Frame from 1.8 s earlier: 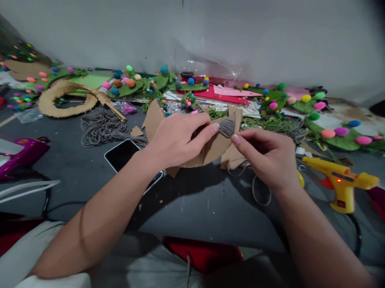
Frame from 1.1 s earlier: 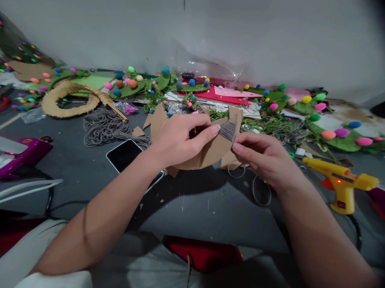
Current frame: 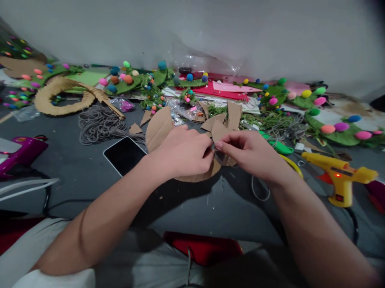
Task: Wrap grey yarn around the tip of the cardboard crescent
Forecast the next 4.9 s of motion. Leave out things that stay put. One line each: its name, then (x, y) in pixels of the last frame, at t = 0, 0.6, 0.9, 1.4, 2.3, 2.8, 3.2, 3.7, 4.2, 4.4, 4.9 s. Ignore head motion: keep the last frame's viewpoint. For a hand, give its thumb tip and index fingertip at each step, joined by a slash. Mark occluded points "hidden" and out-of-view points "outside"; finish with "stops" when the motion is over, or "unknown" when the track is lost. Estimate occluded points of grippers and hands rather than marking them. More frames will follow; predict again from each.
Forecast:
brown cardboard crescent: (174, 160) (173, 154) (173, 151) (175, 145) (186, 128) (191, 129) (197, 156) (188, 150) (176, 136) (177, 129) (195, 96)
grey yarn strand: (219, 154) (216, 142) (222, 133) (222, 128) (232, 121) (240, 130) (243, 172) (225, 156) (222, 132) (225, 125) (244, 112)
left hand: (213, 151)/(200, 157) (209, 137)/(198, 147) (218, 133)/(199, 143) (215, 127)/(200, 138) (213, 144)/(218, 119) (219, 158)/(230, 121) (217, 187)/(238, 162) (214, 171)/(208, 161) (215, 153)/(208, 133) (214, 149)/(212, 126) (216, 126)/(199, 82)
right hand: (215, 146)/(216, 153) (218, 145)/(218, 147) (223, 143)/(224, 146) (226, 134)/(228, 142) (231, 127)/(230, 138) (230, 144)/(230, 146) (233, 158)/(235, 164) (219, 149)/(224, 158) (227, 142)/(226, 145) (230, 135)/(230, 141) (242, 121)/(242, 129)

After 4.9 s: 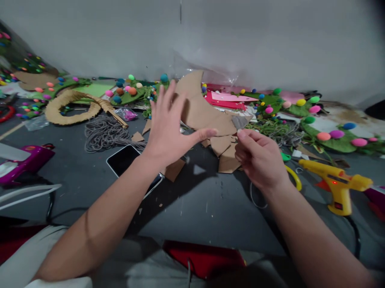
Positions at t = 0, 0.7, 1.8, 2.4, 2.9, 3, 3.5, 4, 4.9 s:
brown cardboard crescent: (194, 109) (176, 88) (154, 191) (184, 108) (195, 104) (198, 103) (203, 112) (212, 130) (193, 100)
grey yarn strand: (239, 123) (239, 132) (223, 170) (232, 130) (237, 125) (236, 135) (227, 154) (221, 167) (230, 131)
left hand: (214, 136)/(198, 96) (206, 120)/(209, 116) (185, 160)/(202, 163) (208, 131)/(206, 134) (211, 125)/(212, 124) (212, 128)/(212, 125) (208, 140)/(210, 134) (211, 156)/(212, 154) (213, 128)/(209, 122)
right hand: (238, 131)/(239, 139) (234, 142)/(233, 151) (212, 158)/(224, 168) (226, 140)/(227, 149) (224, 142)/(221, 148) (223, 146)/(223, 151) (226, 154)/(223, 155) (220, 155)/(223, 161) (225, 146)/(224, 150)

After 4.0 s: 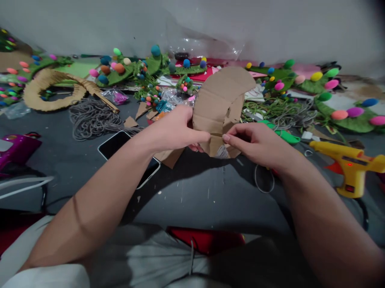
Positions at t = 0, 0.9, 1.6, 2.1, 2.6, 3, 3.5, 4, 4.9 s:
brown cardboard crescent: (213, 108) (189, 69) (208, 74) (211, 78) (194, 56) (189, 58) (214, 84) (206, 72) (197, 69)
grey yarn strand: (223, 151) (234, 108) (240, 136) (229, 128) (233, 111) (238, 107) (235, 140) (225, 125) (236, 120)
left hand: (212, 139)/(213, 137) (215, 105)/(209, 98) (218, 118)/(215, 111) (217, 121)/(215, 114) (215, 104)/(209, 98) (213, 98)/(208, 94) (220, 124)/(218, 113) (215, 115)/(213, 108) (212, 106)/(209, 100)
right hand: (223, 138)/(226, 146) (229, 127)/(227, 132) (232, 131)/(228, 133) (234, 129)/(232, 133) (228, 129)/(224, 133) (227, 126)/(223, 133) (233, 128)/(230, 130) (228, 128)/(227, 134) (227, 132)/(222, 137)

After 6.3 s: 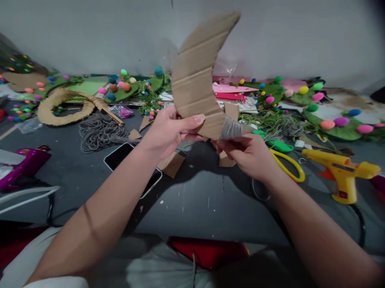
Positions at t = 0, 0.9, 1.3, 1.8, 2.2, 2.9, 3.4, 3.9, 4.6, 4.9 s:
brown cardboard crescent: (193, 85) (199, 87) (190, 81) (207, 108) (208, 107) (188, 82) (196, 95) (205, 101) (184, 83) (209, 114)
grey yarn strand: (231, 129) (224, 132) (230, 123) (228, 159) (222, 150) (224, 128) (228, 143) (220, 145) (226, 126) (224, 159)
left hand: (209, 120)/(205, 113) (211, 125)/(207, 117) (208, 116)/(203, 109) (209, 147)/(211, 137) (211, 144)/(211, 139) (206, 124)/(205, 116) (208, 134)/(208, 126) (211, 137)/(210, 133) (206, 122)/(204, 116) (211, 149)/(211, 140)
right hand: (221, 145)/(218, 151) (222, 143)/(219, 147) (218, 144)/(215, 150) (225, 146)/(222, 148) (226, 145)/(226, 150) (216, 147)/(210, 151) (222, 149)/(216, 151) (224, 142)/(222, 146) (218, 146)/(215, 153) (224, 146)/(221, 150)

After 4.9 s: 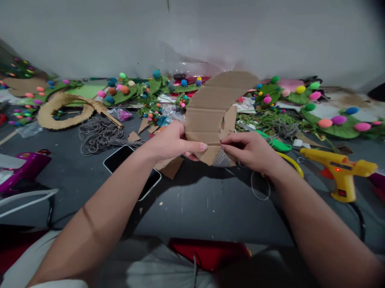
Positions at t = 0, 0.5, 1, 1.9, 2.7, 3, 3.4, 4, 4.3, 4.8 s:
brown cardboard crescent: (206, 115) (201, 103) (176, 75) (208, 110) (192, 89) (210, 110) (209, 102) (183, 80) (180, 82) (210, 115)
grey yarn strand: (223, 159) (217, 143) (222, 120) (219, 148) (228, 140) (225, 158) (223, 144) (225, 124) (225, 123) (224, 158)
left hand: (209, 150)/(209, 140) (208, 138)/(208, 134) (203, 118)/(200, 115) (209, 142)/(205, 139) (208, 130)/(208, 124) (213, 147)/(211, 143) (209, 139)/(206, 136) (208, 121)/(206, 118) (206, 119)/(205, 117) (214, 147)/(215, 142)
right hand: (222, 147)/(219, 150) (220, 144)/(217, 148) (214, 145)/(212, 152) (223, 145)/(222, 151) (222, 151)/(219, 155) (226, 143)/(221, 145) (224, 141)/(222, 146) (212, 146)/(213, 157) (216, 144)/(217, 156) (226, 144)/(225, 148)

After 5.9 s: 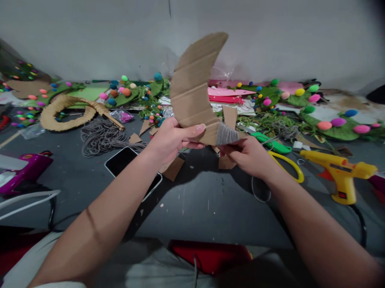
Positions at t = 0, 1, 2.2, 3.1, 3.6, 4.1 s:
brown cardboard crescent: (190, 94) (201, 99) (202, 121) (203, 112) (196, 106) (202, 107)
grey yarn strand: (226, 134) (221, 139) (222, 158) (221, 148) (220, 142) (225, 147)
left hand: (209, 128)/(207, 124) (213, 136)/(211, 130) (206, 149)/(209, 141) (215, 142)/(211, 137) (210, 138)/(207, 133) (214, 142)/(210, 136)
right hand: (221, 150)/(218, 156) (217, 149)/(214, 158) (221, 148)/(217, 150) (224, 144)/(223, 149) (227, 136)/(226, 142) (235, 127)/(231, 131)

